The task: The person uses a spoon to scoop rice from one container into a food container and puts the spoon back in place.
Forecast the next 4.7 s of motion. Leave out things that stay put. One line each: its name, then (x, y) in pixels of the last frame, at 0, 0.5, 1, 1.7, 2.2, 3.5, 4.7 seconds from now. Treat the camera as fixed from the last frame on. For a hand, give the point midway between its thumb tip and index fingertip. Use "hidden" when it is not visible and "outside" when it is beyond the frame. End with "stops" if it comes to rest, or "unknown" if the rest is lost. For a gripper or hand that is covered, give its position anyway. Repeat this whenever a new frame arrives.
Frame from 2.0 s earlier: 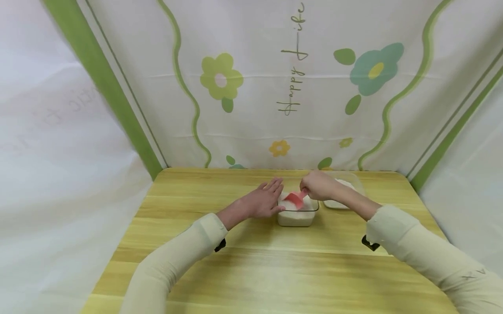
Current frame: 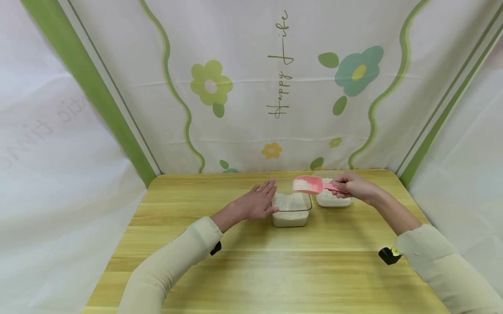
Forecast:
pink plastic scoop: (310, 185) (325, 182) (341, 180) (348, 183) (346, 181) (346, 180) (284, 200)
right hand: (333, 188) (349, 187) (366, 186) (370, 187) (369, 185) (369, 185) (298, 191)

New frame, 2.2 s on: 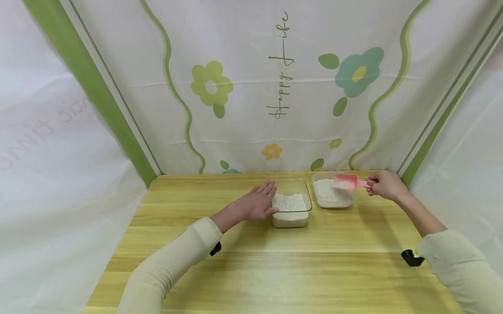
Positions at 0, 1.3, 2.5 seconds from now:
pink plastic scoop: (347, 182) (346, 181) (285, 200)
right hand: (370, 186) (369, 186) (298, 192)

